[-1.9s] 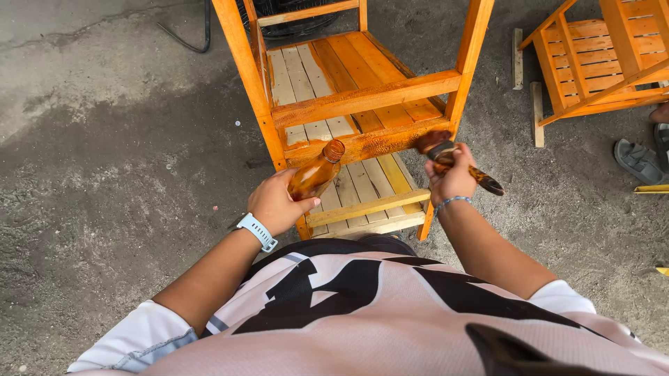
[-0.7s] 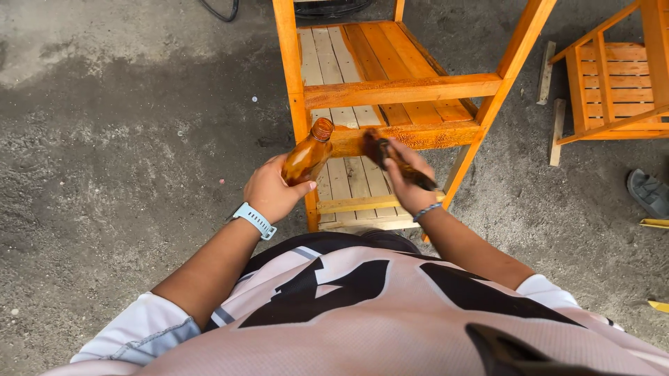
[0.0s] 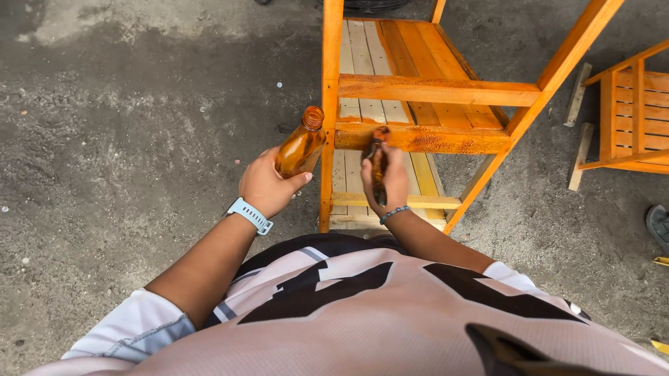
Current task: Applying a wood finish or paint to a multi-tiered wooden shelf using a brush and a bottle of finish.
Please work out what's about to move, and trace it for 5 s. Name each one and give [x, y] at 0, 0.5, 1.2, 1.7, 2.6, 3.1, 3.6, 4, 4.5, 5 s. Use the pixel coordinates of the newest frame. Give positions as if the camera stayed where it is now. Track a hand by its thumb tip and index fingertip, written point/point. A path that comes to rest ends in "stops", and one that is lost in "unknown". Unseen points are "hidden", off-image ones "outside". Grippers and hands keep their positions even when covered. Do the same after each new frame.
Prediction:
amber bottle of wood finish: [300, 146] [304, 161] [392, 194] [407, 209] [315, 188] [273, 168] [274, 165] stops
paintbrush: [378, 165] [444, 156] [497, 213] [479, 240] [395, 200] [375, 165] [369, 153] [356, 163] [346, 158] [365, 166]
left hand: [309, 178]/[294, 155] [308, 193]/[296, 169] [371, 226]/[366, 190] [370, 226]/[365, 208] [293, 211]/[302, 176] [262, 190]/[269, 159] [268, 187]/[270, 158] [271, 187]/[269, 160] stops
right hand: [367, 161]/[385, 147] [435, 157]/[447, 140] [503, 213]/[500, 198] [477, 237]/[472, 220] [408, 195]/[392, 186] [381, 158]/[373, 160] [374, 145]/[365, 144] [356, 158]/[356, 162] [341, 156]/[346, 157] [359, 163]/[370, 164]

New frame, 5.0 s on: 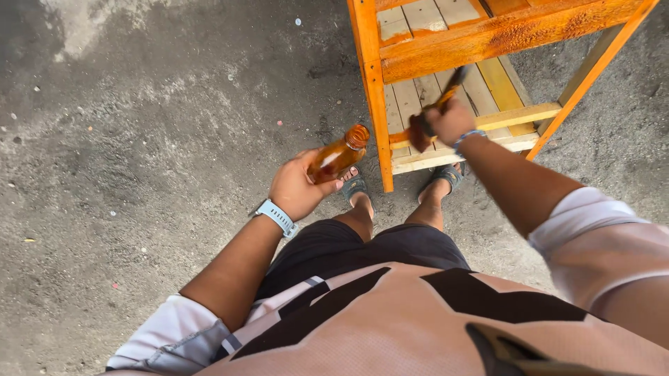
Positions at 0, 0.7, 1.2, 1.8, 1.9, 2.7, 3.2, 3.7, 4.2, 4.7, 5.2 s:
amber bottle of wood finish: [337, 158] [328, 155] [326, 155] [332, 159] [334, 159] [371, 154] [373, 152] [371, 149] [368, 151] [371, 154] [366, 154]
paintbrush: [437, 112] [452, 111] [562, 96] [475, 116] [512, 102] [493, 87] [474, 105] [483, 130] [488, 109] [474, 116] [510, 79]
left hand: [340, 186]/[330, 154] [335, 185]/[325, 155] [333, 185]/[324, 155] [338, 188]/[328, 157] [339, 188]/[328, 159] [377, 183]/[360, 150] [382, 179]/[366, 151] [383, 177]/[365, 152] [382, 179]/[362, 157] stops
right hand: [430, 111]/[444, 106] [445, 108]/[456, 109] [550, 94]/[557, 91] [478, 122]/[468, 112] [516, 109]/[508, 97] [493, 92]/[500, 75] [475, 112]/[474, 96] [486, 138]/[482, 133] [489, 117]/[481, 115] [475, 124]/[470, 124] [507, 92]/[497, 90]

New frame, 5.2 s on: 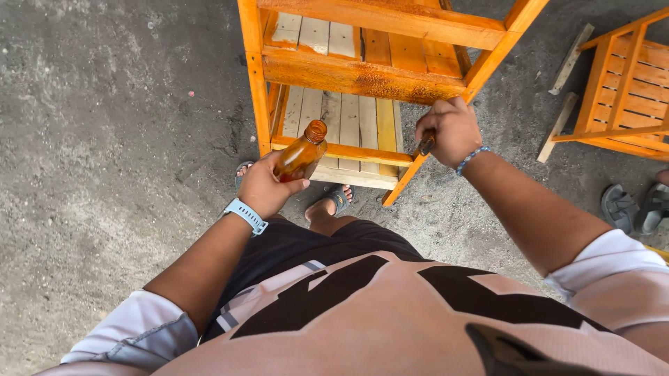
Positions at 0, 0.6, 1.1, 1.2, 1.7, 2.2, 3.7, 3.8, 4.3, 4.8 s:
amber bottle of wood finish: [300, 156] [297, 158] [295, 166] [292, 164] [288, 161] [289, 163] [292, 167] [293, 168] [288, 170] [285, 167]
paintbrush: [432, 134] [434, 168] [439, 190] [447, 203] [423, 196] [343, 189] [403, 201] [378, 199] [352, 178] [346, 179]
left hand: [307, 185]/[298, 159] [296, 186]/[291, 157] [290, 191]/[290, 163] [287, 190]/[286, 161] [281, 189]/[287, 162] [281, 191]/[284, 163] [283, 192]/[290, 164] [284, 194]/[290, 166] [279, 196]/[287, 166] [276, 193]/[283, 163]
right hand: [427, 143]/[420, 139] [426, 174]/[428, 157] [431, 189]/[448, 185] [440, 199]/[456, 195] [416, 191]/[426, 193] [337, 181]/[348, 179] [415, 198]/[410, 192] [384, 195]/[379, 190] [348, 171]/[354, 172] [338, 174]/[351, 174]

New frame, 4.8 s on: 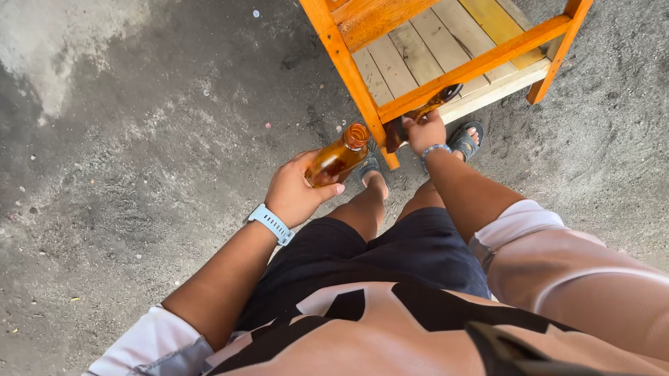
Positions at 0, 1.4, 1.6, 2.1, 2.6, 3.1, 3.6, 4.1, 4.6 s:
amber bottle of wood finish: [336, 159] [332, 154] [331, 156] [334, 158] [338, 155] [332, 151] [331, 150] [338, 151] [352, 148]
paintbrush: [418, 119] [474, 99] [419, 118] [502, 74] [404, 122] [382, 136] [383, 134] [509, 69] [494, 72]
left hand: [341, 189]/[332, 155] [340, 183]/[327, 152] [339, 183]/[326, 153] [340, 187]/[329, 158] [345, 185]/[332, 153] [339, 181]/[327, 152] [339, 180]/[327, 152] [345, 181]/[334, 153] [356, 178]/[342, 146]
right hand: [406, 120]/[420, 111] [469, 103]/[477, 89] [413, 125]/[420, 115] [495, 86]/[493, 74] [419, 121]/[405, 113] [391, 139]/[378, 132] [390, 136]/[382, 128] [500, 78]/[511, 68] [488, 76]/[490, 70]

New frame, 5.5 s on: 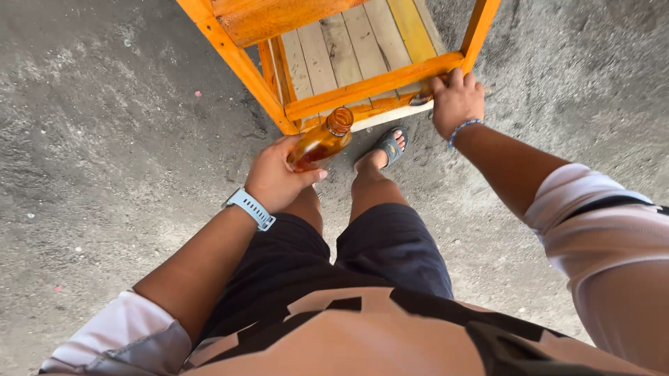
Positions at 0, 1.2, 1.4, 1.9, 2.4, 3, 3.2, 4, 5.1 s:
amber bottle of wood finish: [320, 142] [313, 139] [317, 139] [316, 138] [348, 133] [365, 146] [364, 153] [364, 170] [343, 154]
paintbrush: [439, 92] [443, 90] [447, 82] [439, 90] [434, 137] [444, 169] [442, 173] [440, 154] [527, 104]
left hand: [324, 175]/[314, 143] [321, 170]/[307, 136] [325, 171]/[308, 139] [321, 173]/[309, 143] [334, 170]/[325, 144] [329, 161]/[325, 141] [326, 171]/[326, 148] [346, 190]/[361, 152] [338, 181]/[334, 142]
right hand: [443, 97]/[435, 82] [442, 98]/[436, 76] [446, 95]/[442, 69] [442, 91]/[443, 81] [458, 127]/[433, 117] [458, 163]/[443, 141] [458, 166]/[442, 146] [456, 139]/[437, 140] [517, 92]/[533, 88]

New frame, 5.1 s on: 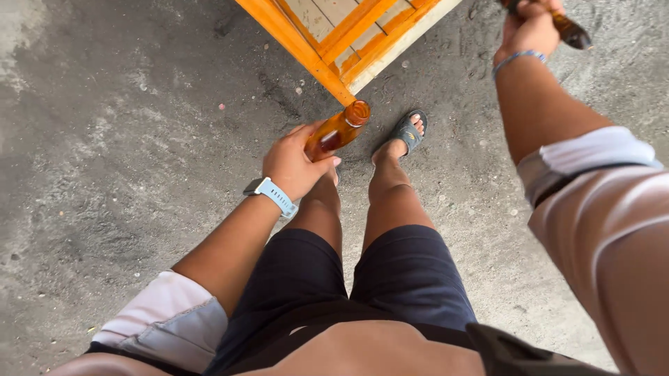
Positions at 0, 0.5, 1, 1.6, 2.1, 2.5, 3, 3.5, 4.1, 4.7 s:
amber bottle of wood finish: [336, 133] [333, 123] [332, 120] [329, 121] [330, 119] [321, 118] [320, 121] [320, 116] [319, 120] [323, 125]
paintbrush: [540, 14] [529, 7] outside [519, 2] [395, 88] [407, 96] [406, 86] [391, 105] [437, 51] [417, 71]
left hand: [338, 162]/[324, 123] [342, 151]/[327, 121] [341, 148]/[327, 115] [338, 148]/[323, 113] [340, 150]/[324, 116] [331, 150]/[317, 119] [329, 152]/[313, 116] [331, 149]/[314, 122] [332, 151]/[314, 124] [338, 154]/[322, 129]
right hand: [525, 3]/outside [517, 1]/outside outside outside [394, 81]/[396, 80] [415, 84]/[409, 84] [416, 66]/[402, 80] [407, 85]/[389, 99] [450, 31]/[442, 41] [439, 66]/[419, 66]

